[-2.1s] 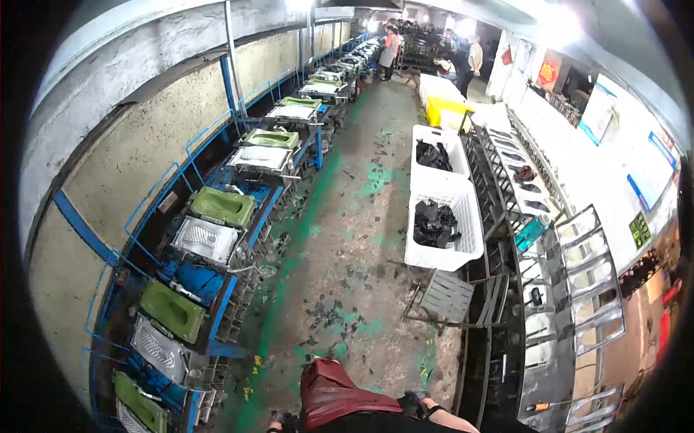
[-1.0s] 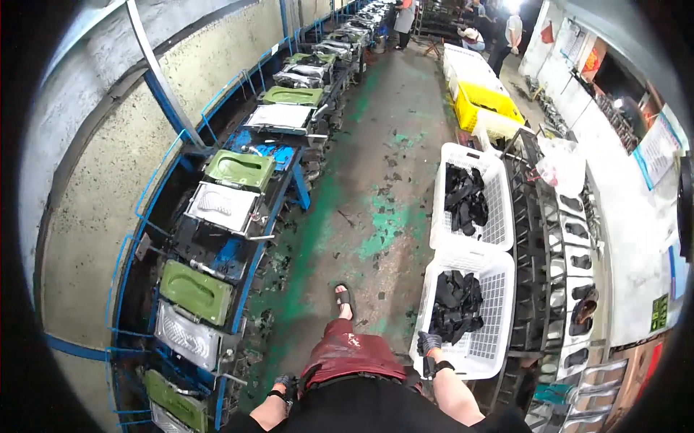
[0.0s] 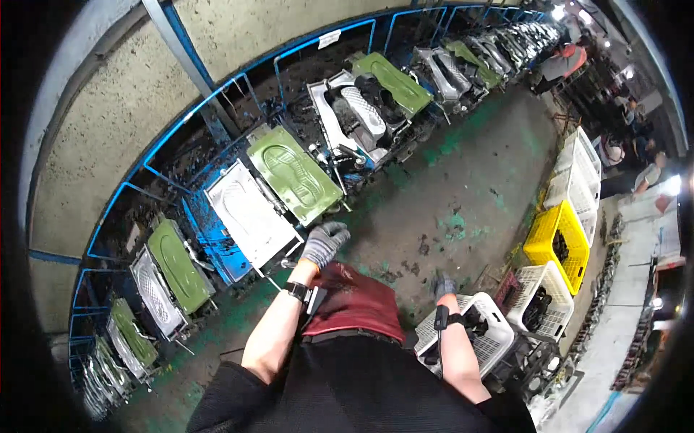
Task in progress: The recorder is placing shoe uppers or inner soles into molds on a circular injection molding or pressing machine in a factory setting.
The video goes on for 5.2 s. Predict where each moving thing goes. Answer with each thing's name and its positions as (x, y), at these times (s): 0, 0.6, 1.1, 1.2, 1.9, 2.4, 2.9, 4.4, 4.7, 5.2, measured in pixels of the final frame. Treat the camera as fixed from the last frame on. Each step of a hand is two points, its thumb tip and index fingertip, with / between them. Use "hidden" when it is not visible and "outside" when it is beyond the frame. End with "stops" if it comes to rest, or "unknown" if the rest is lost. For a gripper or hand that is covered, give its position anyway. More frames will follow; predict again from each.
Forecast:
black sandal upper with insole: (377, 100) (376, 90) (368, 59) (358, 58) (371, 117) (370, 103) (374, 103) stops
hinged silver mold frame: (343, 121) (343, 121) (343, 121) (343, 121) (343, 121) (343, 121) (357, 121) (374, 126) (372, 114) (377, 103)
silver patterned shoe last: (362, 110) (362, 110) (368, 130) (371, 133) (376, 132) (372, 114) hidden hidden hidden hidden
left hand: (359, 234)/(356, 229) (402, 135)/(403, 130) (365, 124)/(351, 123) (367, 133)/(360, 126) (358, 129)/(353, 134) (363, 119)/(356, 126) (372, 162)/(331, 149) (340, 114)/(329, 120) (322, 154)/(315, 154) (432, 97)/(425, 94)
right hand: (450, 280)/(448, 284) (416, 143)/(422, 138) (378, 93)/(383, 96) (369, 85)/(375, 90) (379, 128)/(384, 130) (377, 113)/(381, 113) (361, 115)/(354, 116) (431, 165)/(415, 164) (431, 157)/(416, 156) (462, 108)/(460, 108)

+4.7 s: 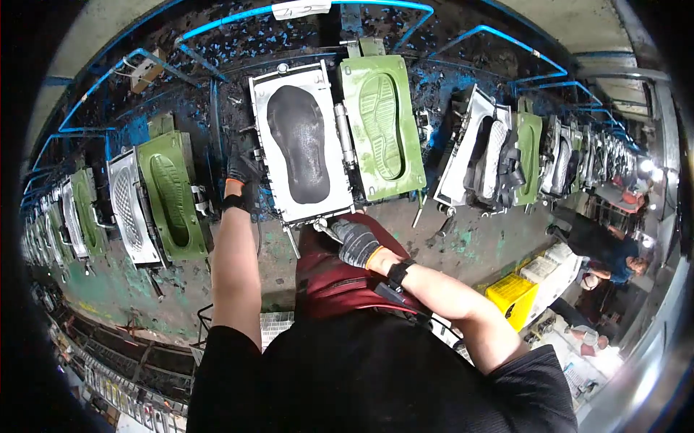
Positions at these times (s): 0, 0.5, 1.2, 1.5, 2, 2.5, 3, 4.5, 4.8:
black sandal upper with insole: (510, 168) (510, 168) (516, 147) (512, 114) (464, 183) (474, 158) (481, 158) (495, 159) (495, 159)
hinged silver mold frame: (300, 145) (316, 141) stops
silver patterned shoe last: (492, 158) (492, 158) (476, 154) (475, 164) (463, 187) (473, 161) hidden hidden hidden
left hand: (238, 138)/(234, 130) (403, 179)/(398, 166) (488, 146)/(472, 122) (491, 172)/(466, 151) (457, 162)/(441, 157) (465, 135)/(455, 134) (462, 194)/(456, 170) (505, 154)/(497, 129) (411, 132)/(414, 128)
right hand: (341, 246)/(326, 230) (434, 217)/(434, 209) (521, 167)/(514, 163) (502, 142)/(502, 144) (474, 179)/(474, 180) (490, 162)/(490, 163) (475, 154)/(468, 147) (472, 238)/(465, 231) (482, 238)/(476, 221)

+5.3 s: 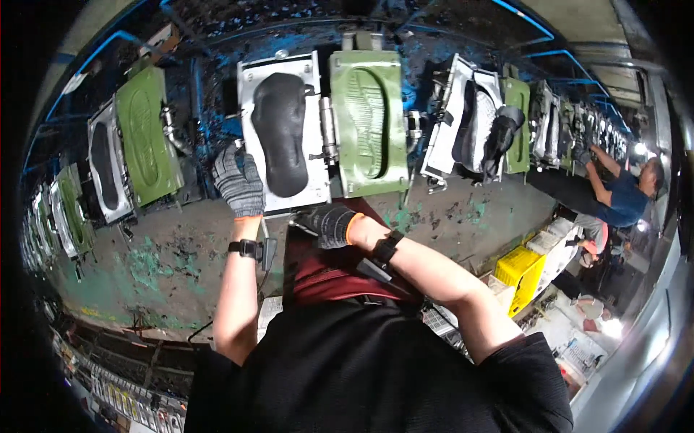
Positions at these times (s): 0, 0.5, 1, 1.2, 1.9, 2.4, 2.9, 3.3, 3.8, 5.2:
black sandal upper with insole: (502, 137) (496, 125) (501, 122) (511, 106) (460, 146) (469, 117) (479, 116) (481, 123) (489, 121) (489, 121)
hinged silver mold frame: (461, 119) (461, 119) (461, 119) (461, 119) (461, 119) (461, 119) (458, 115) (465, 119) (480, 124) (481, 122)
silver patterned shoe last: (480, 130) (480, 130) (480, 130) (463, 124) (441, 154) (457, 123) hidden hidden hidden hidden
left hand: (248, 154)/(232, 144) (477, 166)/(477, 161) (499, 167)/(505, 152) (469, 109)/(450, 79) (426, 126)/(414, 123) (452, 93)/(433, 95) (455, 164)/(447, 143) (459, 191)/(433, 164) (496, 97)/(490, 76) (427, 124)/(415, 117)
right hand: (314, 238)/(299, 222) (483, 172)/(489, 169) (496, 150)/(497, 149) (510, 121)/(509, 126) (460, 129)/(460, 126) (474, 129)/(476, 128) (451, 121)/(448, 118) (466, 121)/(461, 114) (462, 188)/(472, 145) (481, 196)/(468, 182)

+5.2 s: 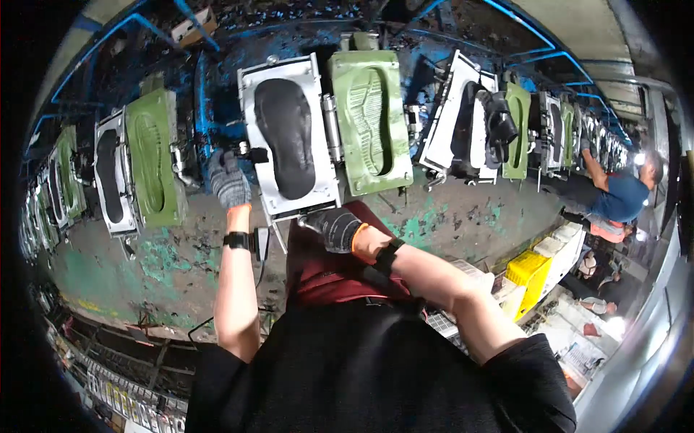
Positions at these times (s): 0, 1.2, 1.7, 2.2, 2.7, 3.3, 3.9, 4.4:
black sandal upper with insole: (499, 127) (490, 75) (437, 141) (454, 106) (464, 110) (466, 117) stops
hinged silver mold frame: (460, 117) (460, 117) (460, 117) (460, 117) (454, 105) (459, 115) (467, 113) (444, 115)
silver patterned shoe last: (478, 128) (449, 128) (439, 145) (452, 111) hidden hidden hidden hidden
left hand: (228, 154)/(220, 149) (459, 119)/(443, 100) (423, 111)/(410, 119) (444, 83)/(430, 77) (445, 140)/(439, 124) (451, 174)/(427, 143) (473, 114)/(474, 90) (478, 118)/(479, 88)
right hand: (322, 238)/(299, 219) (479, 93)/(479, 96) (444, 121)/(441, 128) (462, 103)/(464, 106) (450, 108)/(443, 101) (456, 116)/(450, 99) (459, 194)/(468, 151) (443, 210)/(438, 205)

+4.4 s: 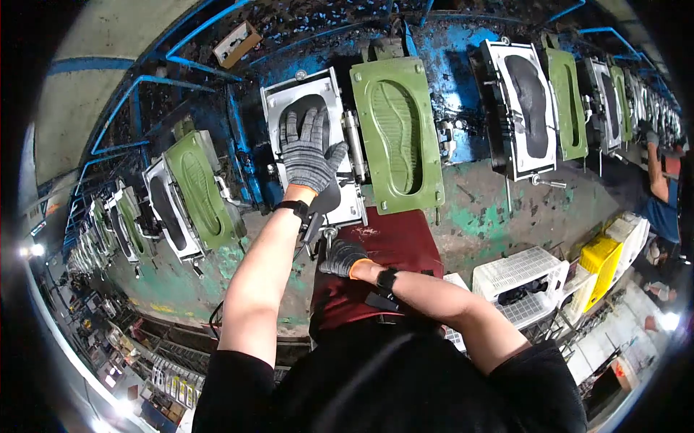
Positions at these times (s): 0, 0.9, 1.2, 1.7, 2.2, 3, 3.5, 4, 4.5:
black sandal upper with insole: hidden hidden hidden hidden hidden (668, 138) (668, 129) (666, 126) (658, 126)
left hand: (341, 149)/(321, 110) (258, 151)/(249, 146) (320, 149)/(306, 125) (523, 163)/(520, 158) (607, 226)/(604, 230) (645, 176)/(643, 174) (659, 141)/(659, 136) (658, 120)/(655, 118) (656, 143)/(653, 135)
right hand: (326, 263)/(332, 254) (348, 241)/(334, 227) (393, 255)/(392, 238) (536, 259)/(531, 260) (541, 306)/(539, 305) (631, 222)/(629, 221) (657, 166)/(656, 165) (659, 132)/(658, 133) (649, 142)/(646, 138)

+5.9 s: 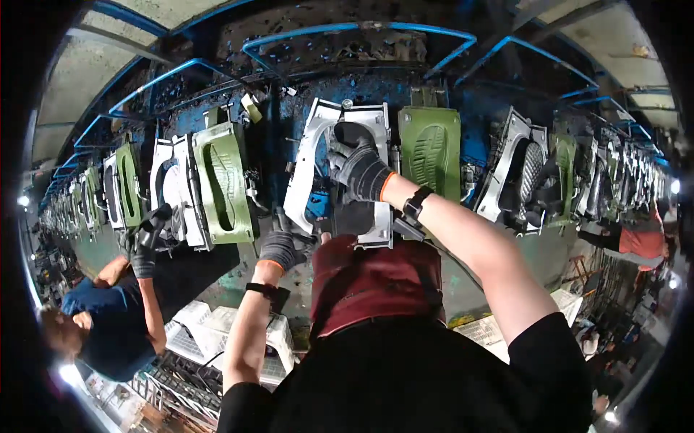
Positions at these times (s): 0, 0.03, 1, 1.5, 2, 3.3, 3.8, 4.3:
black sandal upper with insole: (548, 186) (548, 186) (548, 186) (548, 186) (548, 186) (562, 144) (544, 167) (521, 181)
hinged silver mold frame: (338, 173) (341, 176) (353, 176) (357, 177) (371, 175) (414, 174) stops
silver patterned shoe last: (530, 175) (530, 175) (530, 175) (530, 175) (530, 175) (528, 191) (520, 208) (522, 201)
left hand: (308, 252)/(282, 206) (311, 253)/(286, 208) (380, 178)/(365, 144) (374, 159)/(354, 130) (323, 188)/(317, 184) (527, 181)/(520, 162) (514, 177)/(506, 167) (500, 223)/(497, 213)
right hand: (343, 185)/(335, 172) (343, 182)/(336, 170) (348, 262)/(362, 225) (372, 259)/(365, 245) (383, 268)/(370, 254) (543, 155)/(542, 162) (535, 200)/(534, 202) (508, 226)/(506, 221)

